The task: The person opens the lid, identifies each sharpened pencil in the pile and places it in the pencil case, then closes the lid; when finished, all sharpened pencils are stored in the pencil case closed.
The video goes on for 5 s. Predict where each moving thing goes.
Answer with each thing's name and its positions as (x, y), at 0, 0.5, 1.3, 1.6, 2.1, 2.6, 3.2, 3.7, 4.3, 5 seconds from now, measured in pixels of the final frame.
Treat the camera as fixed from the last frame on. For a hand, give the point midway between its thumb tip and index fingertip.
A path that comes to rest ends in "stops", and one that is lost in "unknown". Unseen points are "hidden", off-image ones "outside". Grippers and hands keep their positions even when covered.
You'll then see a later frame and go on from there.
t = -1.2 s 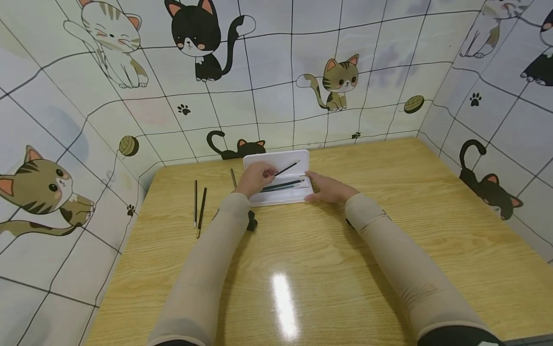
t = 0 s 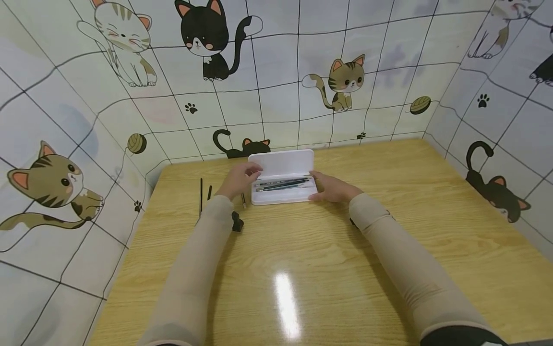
left hand: (265, 173) (247, 173) (222, 175) (209, 177) (201, 183) (201, 184) (216, 179) (245, 167) (252, 166) (249, 167)

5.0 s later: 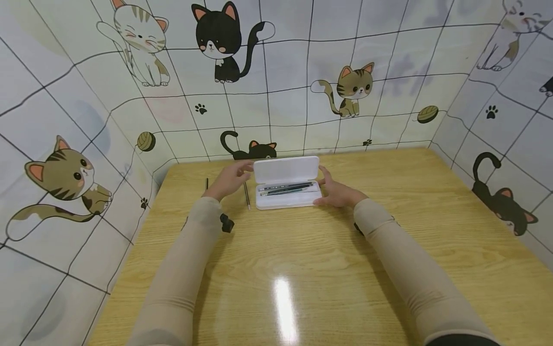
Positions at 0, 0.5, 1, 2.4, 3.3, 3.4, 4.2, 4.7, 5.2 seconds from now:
white pencil case lid: (286, 170) (287, 172) (287, 173) (286, 176) (287, 180) (287, 181) (286, 184) (287, 187) (287, 190)
left hand: (256, 168) (258, 168) (258, 169) (259, 173) (259, 181) (259, 183) (259, 191) (260, 194) (262, 195)
right hand: (320, 182) (320, 183) (320, 184) (317, 166) (318, 175) (318, 175) (319, 184) (319, 188) (319, 192)

